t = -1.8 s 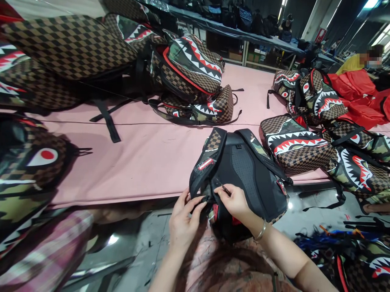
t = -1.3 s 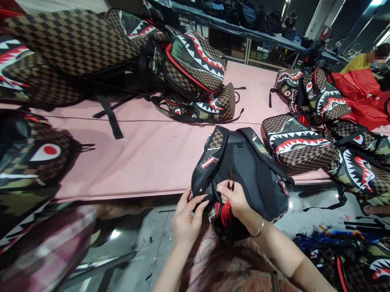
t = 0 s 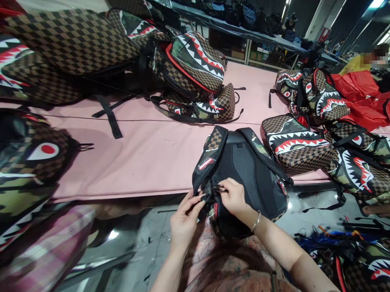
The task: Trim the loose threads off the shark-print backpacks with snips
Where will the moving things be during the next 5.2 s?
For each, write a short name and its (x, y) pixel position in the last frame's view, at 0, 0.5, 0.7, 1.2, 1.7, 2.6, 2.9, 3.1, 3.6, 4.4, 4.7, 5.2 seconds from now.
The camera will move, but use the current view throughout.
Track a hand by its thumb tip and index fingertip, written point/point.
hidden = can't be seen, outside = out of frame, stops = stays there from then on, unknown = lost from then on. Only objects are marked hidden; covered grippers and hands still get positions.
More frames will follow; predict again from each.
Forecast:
checkered shark-print backpack: (239, 177) (241, 180) (240, 180) (237, 182) (235, 183) (236, 185) (237, 184) (237, 183) (238, 183) (235, 174) (235, 171) (228, 169)
thread snips with red ribbon: (219, 188) (219, 196) (215, 196) (233, 178) (230, 166) (223, 161) (228, 169) (224, 173) (225, 171) (221, 151) stops
left hand: (203, 201)/(203, 197) (203, 202)/(203, 198) (204, 201)/(203, 197) (192, 179)/(186, 168) (195, 168)/(192, 168) (216, 162)/(215, 160) (218, 161)/(216, 164) (219, 161)/(215, 164) (218, 159)/(214, 161) (213, 154)/(209, 158) (213, 154)/(210, 158) (211, 151)/(208, 156)
right hand: (219, 187)/(216, 190) (212, 197)/(213, 200) (217, 193)/(214, 197) (229, 177)/(228, 176) (227, 167)/(227, 166) (216, 158)/(218, 165) (228, 169)/(229, 173) (225, 176)/(228, 178) (222, 172)/(222, 174) (222, 154)/(221, 154) (219, 156)/(218, 156) (216, 156)/(216, 157)

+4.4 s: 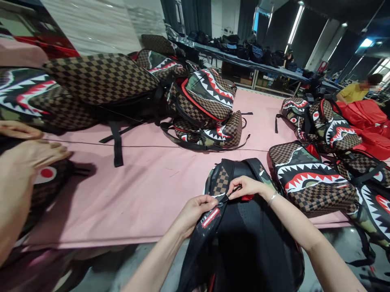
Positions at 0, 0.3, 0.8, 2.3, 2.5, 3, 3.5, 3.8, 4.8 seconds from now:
checkered shark-print backpack: (245, 230) (245, 227) (237, 224) (228, 221) (228, 221) (228, 220) (226, 224) (226, 227) (237, 240)
thread snips with red ribbon: (229, 195) (227, 194) (226, 196) (225, 195) (222, 198) (221, 198) (218, 204) (216, 209) (232, 220)
left hand: (220, 203)/(215, 205) (220, 202)/(215, 205) (218, 198)/(214, 203) (207, 204)/(212, 192) (208, 205)/(213, 192) (209, 204)/(214, 192) (213, 203)/(217, 191) (213, 203)/(217, 190) (223, 198)/(225, 187)
right hand: (230, 201)/(229, 198) (227, 203)/(225, 201) (223, 204)/(222, 203) (227, 196)/(225, 193) (224, 199)/(222, 195) (224, 199)/(223, 197) (219, 206)/(217, 204) (218, 209)/(215, 208) (237, 221)/(233, 217)

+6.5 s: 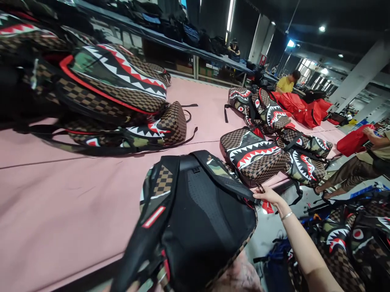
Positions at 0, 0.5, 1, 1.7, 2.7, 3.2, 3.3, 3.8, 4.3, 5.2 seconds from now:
checkered shark-print backpack: (195, 221) (117, 251) (111, 261) (119, 258) (129, 249) (129, 249) (131, 247) (132, 244) (132, 247) (127, 254)
thread snips with red ribbon: (261, 191) (213, 221) (210, 238) (193, 257) (188, 258) (198, 271) (194, 281) (200, 267) (193, 249) (198, 247)
right hand: (252, 196)/(255, 196) (198, 235)/(207, 237) (195, 249)/(188, 262) (202, 254)/(201, 246) (190, 266)/(195, 251) (187, 288)/(188, 267) outside/(187, 291) (196, 275)/(193, 261) (199, 247)/(197, 245) (205, 248)/(203, 244)

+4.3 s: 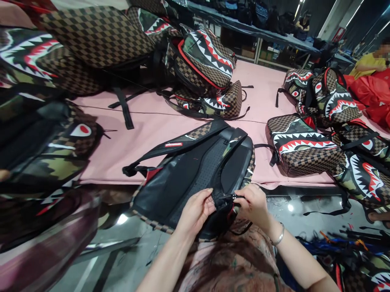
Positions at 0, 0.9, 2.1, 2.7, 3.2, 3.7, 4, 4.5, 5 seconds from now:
checkered shark-print backpack: (197, 175) (195, 177) (195, 175) (196, 177) (192, 181) (194, 180) (189, 179) (190, 178) (188, 180)
thread snips with red ribbon: (232, 197) (235, 198) (248, 202) (233, 226) (230, 197) (226, 224) (210, 213) (207, 215) (208, 211)
left hand: (215, 191)/(212, 195) (222, 189)/(216, 196) (231, 187)/(228, 192) (213, 184)/(209, 189) (221, 238)/(235, 236) unknown
right hand: (236, 198)/(234, 196) (240, 201)/(238, 198) (250, 206)/(249, 199) (228, 228)/(230, 224) (215, 210)/(222, 213) (220, 229)/(223, 227) (208, 221)/(212, 212) (197, 223)/(202, 220) (204, 215)/(207, 212)

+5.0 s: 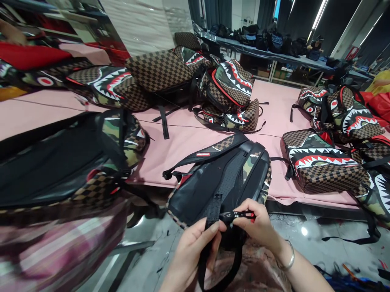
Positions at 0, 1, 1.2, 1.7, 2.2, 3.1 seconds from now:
checkered shark-print backpack: (222, 185) (218, 187) (217, 186) (220, 185) (221, 186) (216, 191)
thread snips with red ribbon: (236, 215) (234, 212) (233, 213) (238, 213) (243, 210) (252, 189)
left hand: (221, 226)/(222, 233) (219, 226)/(220, 218) (221, 226)/(223, 220) (225, 223)/(227, 219) (220, 223)/(221, 217) (219, 209)/(220, 212)
right hand: (233, 218)/(235, 215) (240, 217)/(239, 208) (239, 219)/(238, 210) (243, 217)/(240, 212) (245, 214)/(245, 209) (253, 191)/(250, 190)

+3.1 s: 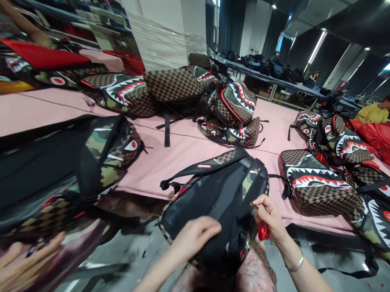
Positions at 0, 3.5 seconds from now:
thread snips with red ribbon: (255, 206) (271, 199)
left hand: (218, 226)/(219, 230) (181, 191)/(182, 190)
right hand: (256, 208)/(252, 207) (272, 201)/(271, 208)

